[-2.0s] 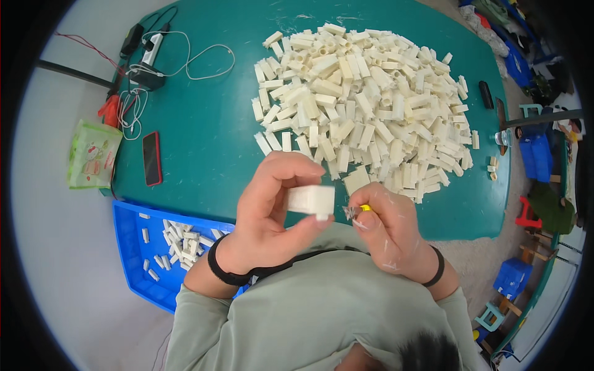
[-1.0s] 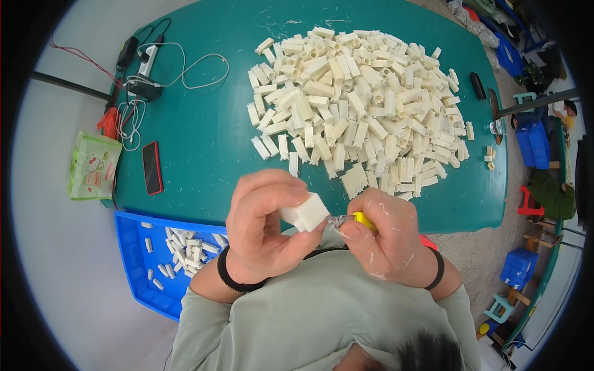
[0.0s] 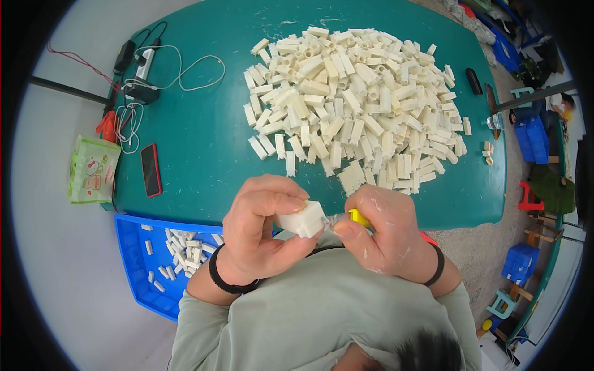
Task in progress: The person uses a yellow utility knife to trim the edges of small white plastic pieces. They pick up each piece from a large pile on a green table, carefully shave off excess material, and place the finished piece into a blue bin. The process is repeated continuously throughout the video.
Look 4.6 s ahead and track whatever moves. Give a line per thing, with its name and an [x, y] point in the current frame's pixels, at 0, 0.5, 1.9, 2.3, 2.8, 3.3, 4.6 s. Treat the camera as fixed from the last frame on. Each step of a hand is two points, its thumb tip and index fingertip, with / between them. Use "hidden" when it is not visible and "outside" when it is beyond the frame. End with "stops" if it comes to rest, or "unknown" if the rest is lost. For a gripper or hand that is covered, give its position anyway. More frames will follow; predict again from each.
yellow utility knife: [355, 216] [362, 199] [372, 194] [365, 207] [383, 194] [399, 182] [437, 239]
white plastic piece: [302, 219] [304, 196] [308, 217] [307, 210] [360, 212] [329, 166] [412, 198]
left hand: [317, 230]/[295, 203] [317, 225]/[310, 188] [318, 251]/[317, 205] [314, 218]/[307, 198] [355, 213]/[358, 199] [333, 179]/[309, 143] [387, 245]/[399, 252]
right hand: [330, 227]/[356, 219] [343, 205]/[359, 207] [351, 202]/[368, 200] [341, 214]/[359, 214] [384, 168]/[380, 170] [373, 179]/[376, 170] [426, 263]/[424, 244]

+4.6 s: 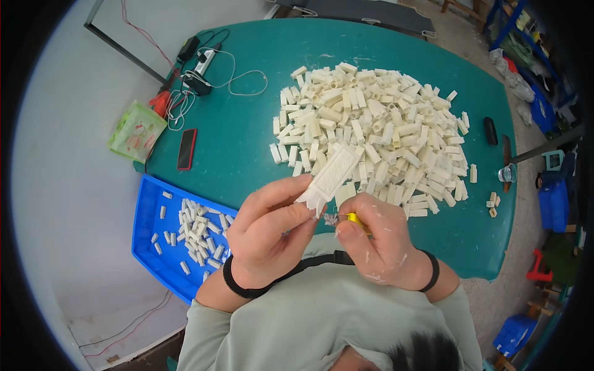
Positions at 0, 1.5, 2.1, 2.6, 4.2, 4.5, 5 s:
yellow utility knife: [353, 217] hidden [382, 167] [359, 197] [388, 209] [364, 208] [359, 209]
white plastic piece: [275, 153] [275, 153] [275, 149] [318, 194] [343, 191] [337, 173] [338, 170]
left hand: [314, 212]/[307, 205] [244, 189]/[239, 180] [277, 153]/[271, 144] [313, 208]/[305, 174] [316, 211]/[320, 192] [319, 208]/[315, 197] [324, 210]/[316, 199]
right hand: [333, 227]/[346, 223] [391, 174]/[385, 187] [379, 161]/[374, 176] [334, 207]/[340, 193] [350, 217]/[364, 175] [349, 219]/[359, 201] [337, 215]/[352, 208]

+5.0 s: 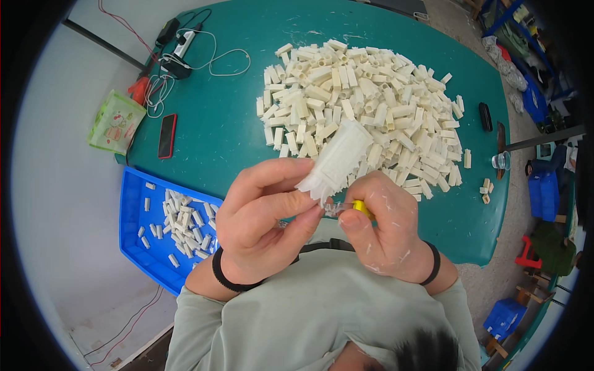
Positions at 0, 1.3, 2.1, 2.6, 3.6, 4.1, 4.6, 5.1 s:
yellow utility knife: [359, 206] [400, 196] [359, 203] [361, 204] [361, 207] [362, 203] [367, 162] [364, 212]
white plastic piece: [336, 162] [346, 171] [303, 194] [302, 196] [304, 204] [304, 201] [315, 227] [308, 214]
left hand: [318, 207]/[310, 197] [308, 192]/[303, 160] [316, 207]/[294, 174] [318, 208]/[293, 176] [320, 218]/[303, 185] [318, 218]/[306, 184] [325, 248]/[322, 215] [318, 234]/[313, 196]
right hand: [334, 214]/[351, 205] [354, 191]/[371, 168] [335, 213]/[352, 205] [335, 212]/[356, 207] [332, 217]/[361, 208] [334, 213]/[361, 203] [355, 173]/[374, 182] [336, 224]/[365, 214]

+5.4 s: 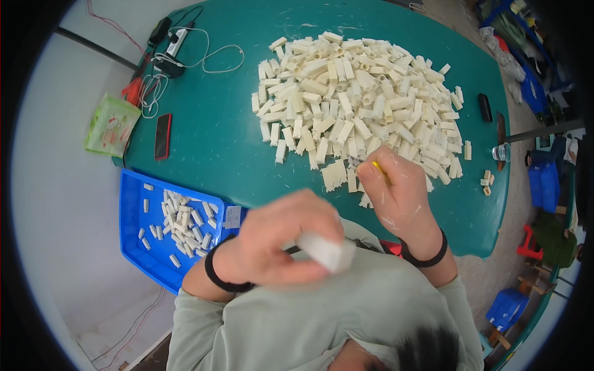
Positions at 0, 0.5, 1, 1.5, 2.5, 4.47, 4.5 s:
yellow utility knife: [376, 166] [360, 198] [358, 208] [374, 171] [357, 173] [347, 206] [346, 206]
white plastic piece: [327, 251] [295, 203] [304, 203] [306, 224] [299, 203] hidden hidden
white plastic piece: [280, 151] [280, 151] [280, 151] [280, 151] [280, 151] [286, 196] [285, 196]
left hand: [330, 259]/[332, 224] [317, 230]/[301, 177] [313, 228]/[302, 188] [304, 250]/[309, 207] [299, 208]/[294, 185] [308, 213]/[294, 179] [308, 215]/[292, 180]
right hand: [355, 171]/[374, 180] [339, 211]/[357, 205] [331, 223]/[358, 208] [346, 182]/[367, 184] [335, 169]/[353, 179] [320, 219]/[341, 208] [320, 220]/[341, 209]

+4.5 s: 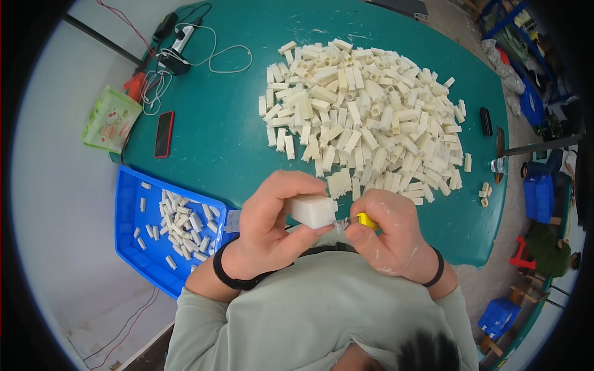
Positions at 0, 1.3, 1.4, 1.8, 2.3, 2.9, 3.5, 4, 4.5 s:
yellow utility knife: [364, 219] [369, 220] [368, 218] [367, 214] [372, 199] [364, 216] [364, 219] [369, 222] [374, 213]
white plastic piece: [313, 211] [316, 221] [313, 223] [331, 217] [308, 205] [312, 209] [322, 216] [327, 215] [341, 235]
left hand: [327, 227]/[314, 192] [320, 241]/[319, 201] [320, 237]/[317, 201] [322, 220]/[322, 212] [320, 227]/[297, 192] [320, 217]/[305, 190] [325, 223]/[304, 204] [326, 226]/[311, 199] [335, 242]/[329, 221]
right hand: [339, 232]/[358, 221] [348, 231]/[365, 228] [347, 228]/[365, 227] [345, 222]/[365, 223] [353, 202]/[367, 211] [343, 224]/[360, 223] [339, 227]/[363, 225] [343, 233]/[368, 225] [347, 225]/[373, 219]

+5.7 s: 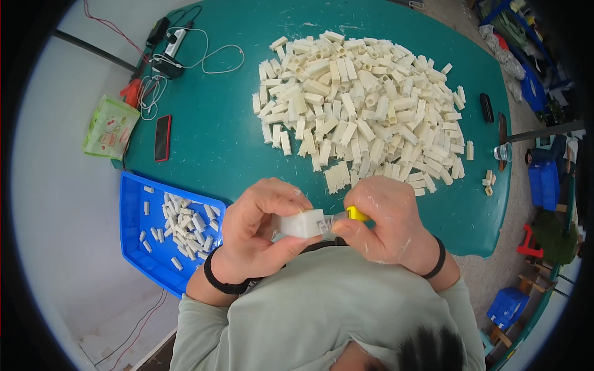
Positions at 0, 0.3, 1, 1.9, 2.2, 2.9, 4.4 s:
yellow utility knife: [355, 213] [376, 161] [364, 211] [384, 168] [381, 168] [357, 216] [369, 190]
white plastic piece: [300, 224] [317, 253] [307, 226] hidden hidden hidden hidden
white plastic piece: [285, 143] [285, 143] [285, 143] [294, 145] [288, 154] [309, 208] [312, 211]
left hand: [312, 240]/[294, 211] [324, 260]/[319, 236] [318, 245]/[306, 210] [292, 144]/[286, 134] [288, 152]/[283, 135] [319, 232]/[308, 186] [326, 242]/[315, 195]
right hand: [328, 227]/[358, 214] [350, 173]/[370, 183] [336, 223]/[332, 206] [361, 171]/[366, 170] [356, 171]/[360, 167] [335, 230]/[353, 219] [353, 196]/[366, 199]

